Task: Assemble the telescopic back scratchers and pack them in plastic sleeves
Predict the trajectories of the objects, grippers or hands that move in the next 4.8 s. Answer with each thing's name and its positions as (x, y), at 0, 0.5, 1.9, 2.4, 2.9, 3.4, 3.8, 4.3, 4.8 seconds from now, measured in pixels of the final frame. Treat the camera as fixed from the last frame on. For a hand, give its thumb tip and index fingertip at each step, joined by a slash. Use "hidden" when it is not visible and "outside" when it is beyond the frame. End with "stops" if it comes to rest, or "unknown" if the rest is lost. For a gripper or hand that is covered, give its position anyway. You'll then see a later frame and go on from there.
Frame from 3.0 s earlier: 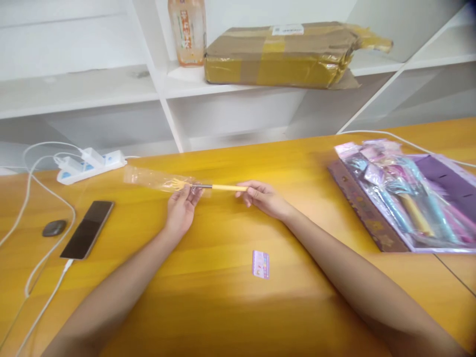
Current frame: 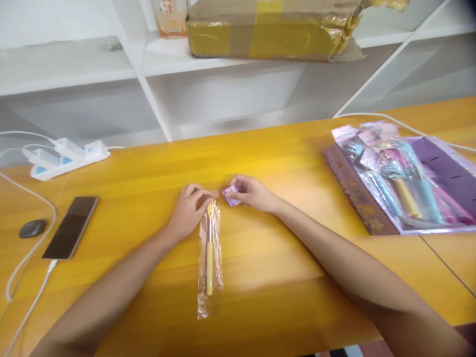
yellow telescopic back scratcher: (210, 245) (217, 271) (220, 275) (220, 277) (219, 278) (210, 269) (210, 270) (218, 266) (220, 267)
clear plastic sleeve: (210, 253) (218, 267) (220, 270) (220, 271) (220, 273) (211, 265) (211, 266) (219, 263) (220, 264)
small purple header card: (232, 195) (221, 193) (218, 196) (216, 203) (215, 207) (211, 203) (209, 204) (217, 201) (216, 201)
left hand: (210, 199)/(213, 196) (210, 196)/(207, 192) (212, 196)/(209, 192) (210, 196)/(210, 191) (211, 197)/(211, 193) (206, 191)/(203, 189) (206, 191)/(202, 188) (218, 206)/(217, 199) (215, 202)/(213, 204)
right hand: (224, 195)/(232, 190) (222, 198)/(222, 192) (226, 197)/(220, 186) (226, 201)/(212, 195) (224, 204)/(214, 203) (225, 206)/(212, 200) (225, 203)/(216, 197) (224, 202)/(221, 206) (220, 204)/(232, 201)

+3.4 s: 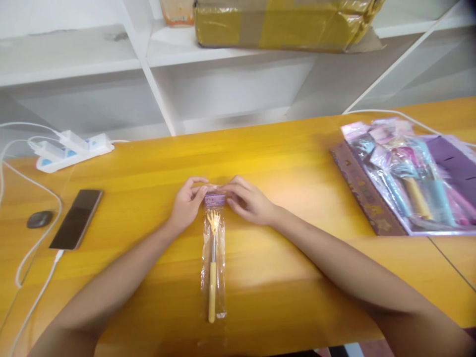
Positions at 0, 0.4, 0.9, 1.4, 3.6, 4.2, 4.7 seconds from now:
yellow telescopic back scratcher: (213, 264) (212, 265) (221, 261) (222, 262) (377, 175) (376, 173) (375, 171)
clear plastic sleeve: (213, 260) (213, 261) (221, 258) (222, 259) (378, 175) (377, 173) (376, 171)
small purple header card: (215, 198) (213, 199) (220, 197) (220, 196) (339, 133) stops
large bunch of packaged multicolored back scratchers: (405, 177) (405, 177) (405, 177) (405, 177) (405, 177) (407, 165) (408, 157)
left hand: (210, 186)/(207, 184) (210, 186)/(205, 183) (221, 202)/(220, 194) (219, 197)/(216, 199) (217, 196)/(219, 198) (219, 201)/(221, 201) (220, 204)/(222, 202)
right hand: (228, 202)/(215, 195) (228, 199)/(219, 192) (228, 197)/(225, 202) (224, 199)/(235, 197) (392, 195)/(431, 175) unknown

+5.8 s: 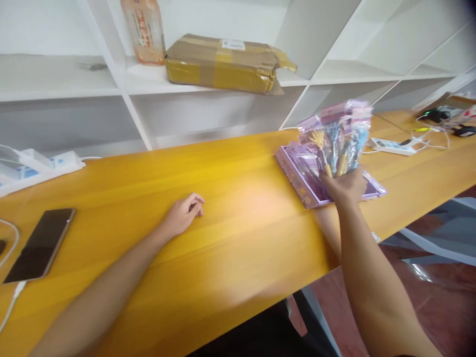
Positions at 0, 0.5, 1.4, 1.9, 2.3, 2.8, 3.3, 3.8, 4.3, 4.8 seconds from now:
yellow telescopic back scratcher: (325, 162) (293, 173) (188, 212) (199, 224) (199, 224) (199, 224) (199, 224) (178, 233) (117, 218) (117, 218)
clear plastic sleeve: (325, 162) (293, 173) (186, 211) (199, 223) (199, 223) (199, 223) (199, 223) (178, 233) (117, 218) (117, 218)
small purple header card: (309, 125) (270, 139) (144, 185) (163, 186) (163, 186) (163, 186) (163, 186) (155, 185) (121, 171) (121, 171)
large bunch of packaged multicolored back scratchers: (340, 142) (301, 156) (190, 197) (203, 200) (203, 200) (203, 200) (203, 200) (180, 199) (147, 196) (147, 196)
small bunch of packaged pink and purple back scratchers: (306, 169) (306, 169) (306, 169) (306, 171) (306, 172) (373, 119) (222, 192) (200, 195) (176, 201) (176, 201)
left hand: (201, 204)/(203, 205) (202, 205)/(203, 205) (179, 190)/(178, 192) (165, 188)/(167, 183) (163, 191)/(164, 177) (150, 174)/(159, 176) (151, 186)/(144, 183) (180, 224)/(163, 196) (71, 234)/(37, 227) (70, 234)/(46, 223)

